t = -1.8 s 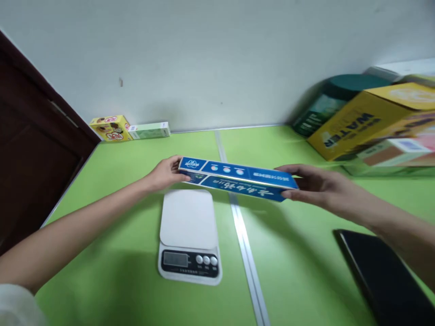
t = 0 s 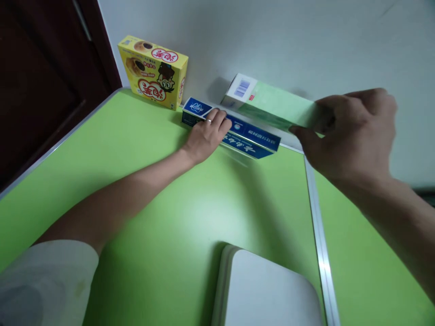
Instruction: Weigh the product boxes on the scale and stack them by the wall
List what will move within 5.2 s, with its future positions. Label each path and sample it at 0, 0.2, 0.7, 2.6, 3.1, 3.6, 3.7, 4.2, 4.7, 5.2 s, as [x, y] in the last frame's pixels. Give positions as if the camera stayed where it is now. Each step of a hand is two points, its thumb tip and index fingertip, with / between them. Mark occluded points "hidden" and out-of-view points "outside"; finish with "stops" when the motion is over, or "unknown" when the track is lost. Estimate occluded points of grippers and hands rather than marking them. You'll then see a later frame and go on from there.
blue toothpaste box: [231, 129] [226, 118] [225, 99] stops
light green toothpaste box: [275, 106] [287, 111] [234, 126] [209, 110] stops
pink toothpaste box: hidden hidden hidden hidden outside hidden hidden hidden outside [211, 158]
left hand: [222, 126]/[227, 124] [220, 116]/[226, 113] [187, 133]/[199, 108] unknown
right hand: [287, 125]/[303, 106] [297, 136]/[314, 120] [253, 143]/[258, 128] unknown

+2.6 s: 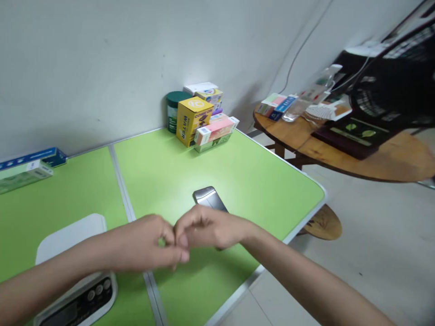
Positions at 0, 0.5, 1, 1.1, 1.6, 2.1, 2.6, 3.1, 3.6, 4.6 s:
pink toothpaste box: [217, 129] [218, 129] [209, 158] [193, 174] [49, 250] [49, 255] [21, 207] [34, 186] [29, 186] [29, 186]
right hand: [181, 244]/[184, 255] [230, 131]/[234, 117] [226, 159]/[226, 150] [215, 175]/[215, 164] [108, 238]/[114, 222] [103, 240]/[104, 224] [43, 201]/[53, 186] [52, 186]/[56, 179] [50, 195]/[55, 187] [230, 150]/[237, 135]

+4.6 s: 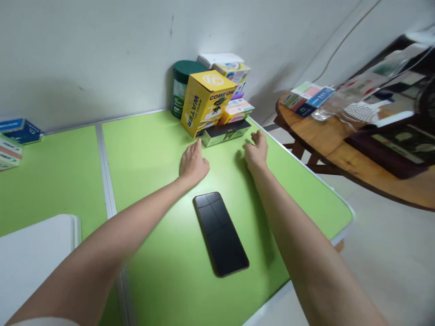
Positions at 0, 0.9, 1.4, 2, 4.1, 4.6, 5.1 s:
blue toothpaste box: [17, 131] [17, 131] [17, 131] [17, 131] [17, 131] [17, 131] [9, 140]
black R&O toothpaste box: [226, 133] [203, 172] [62, 244] [36, 192] outside outside outside
left hand: [202, 159]/[199, 140] [165, 188]/[163, 174] outside outside unknown
right hand: [243, 147]/[255, 129] [218, 183]/[219, 169] [53, 266]/[72, 236] outside/[20, 185] outside [5, 151]/[1, 129] [28, 156]/[24, 142]

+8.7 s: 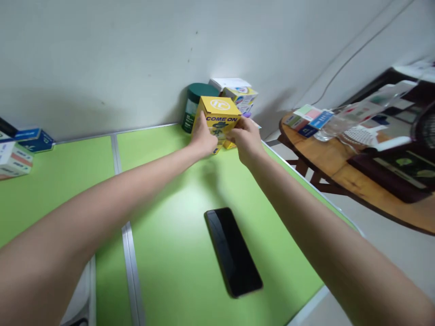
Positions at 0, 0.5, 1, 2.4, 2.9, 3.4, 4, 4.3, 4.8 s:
light green toothpaste box: [12, 149] [12, 149] [12, 149] [12, 149] [12, 149] [12, 149] outside outside outside
pink toothpaste box: [10, 164] [10, 164] [10, 164] [10, 164] [10, 164] [9, 175] outside outside outside
yellow COME ON box: [220, 120] [171, 192] hidden hidden outside outside outside stops
right hand: [227, 133]/[225, 118] [189, 205]/[184, 170] unknown

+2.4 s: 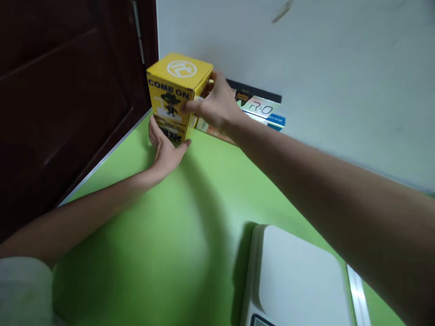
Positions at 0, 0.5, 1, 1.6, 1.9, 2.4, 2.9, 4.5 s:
light green toothpaste box: [237, 109] [237, 109] [237, 109] [226, 109] [221, 109] [217, 100] stops
pink toothpaste box: [214, 132] [214, 132] [232, 131] [220, 124] [215, 122] [208, 114] stops
yellow COME ON box: [178, 98] [177, 84] [173, 77] [175, 72] stops
left hand: [186, 141]/[151, 112] [185, 111]/[157, 87] [183, 119]/[154, 92] [180, 121]/[154, 93] [179, 121]/[154, 93] [227, 197]/[233, 187] unknown
right hand: [180, 109]/[193, 75] [213, 110]/[217, 89] [247, 146]/[260, 135] [237, 137]/[241, 131] [230, 135]/[233, 128] [261, 208]/[249, 204] unknown

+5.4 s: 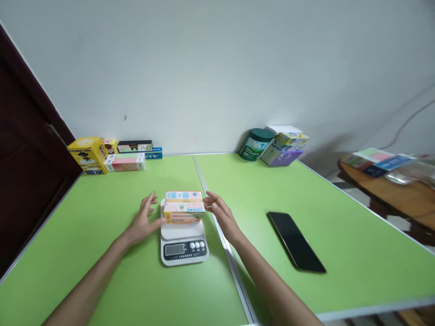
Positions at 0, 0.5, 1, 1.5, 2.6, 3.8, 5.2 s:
left hand: [161, 214]/[155, 192] [151, 221]/[154, 214] [150, 221]/[154, 216] [150, 221]/[154, 216] [150, 221]/[154, 216] [150, 221]/[155, 216] [116, 168]/[89, 167]
right hand: [209, 203]/[205, 193] [203, 214]/[200, 211] stops

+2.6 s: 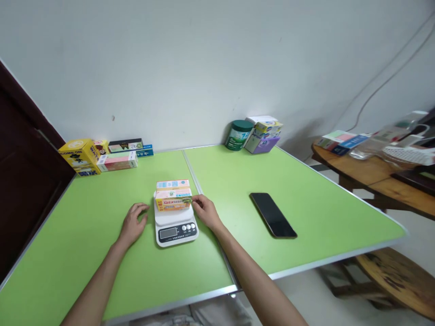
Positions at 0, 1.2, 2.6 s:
left hand: [145, 214]/[149, 209] [145, 214]/[149, 208] [110, 169]/[84, 170]

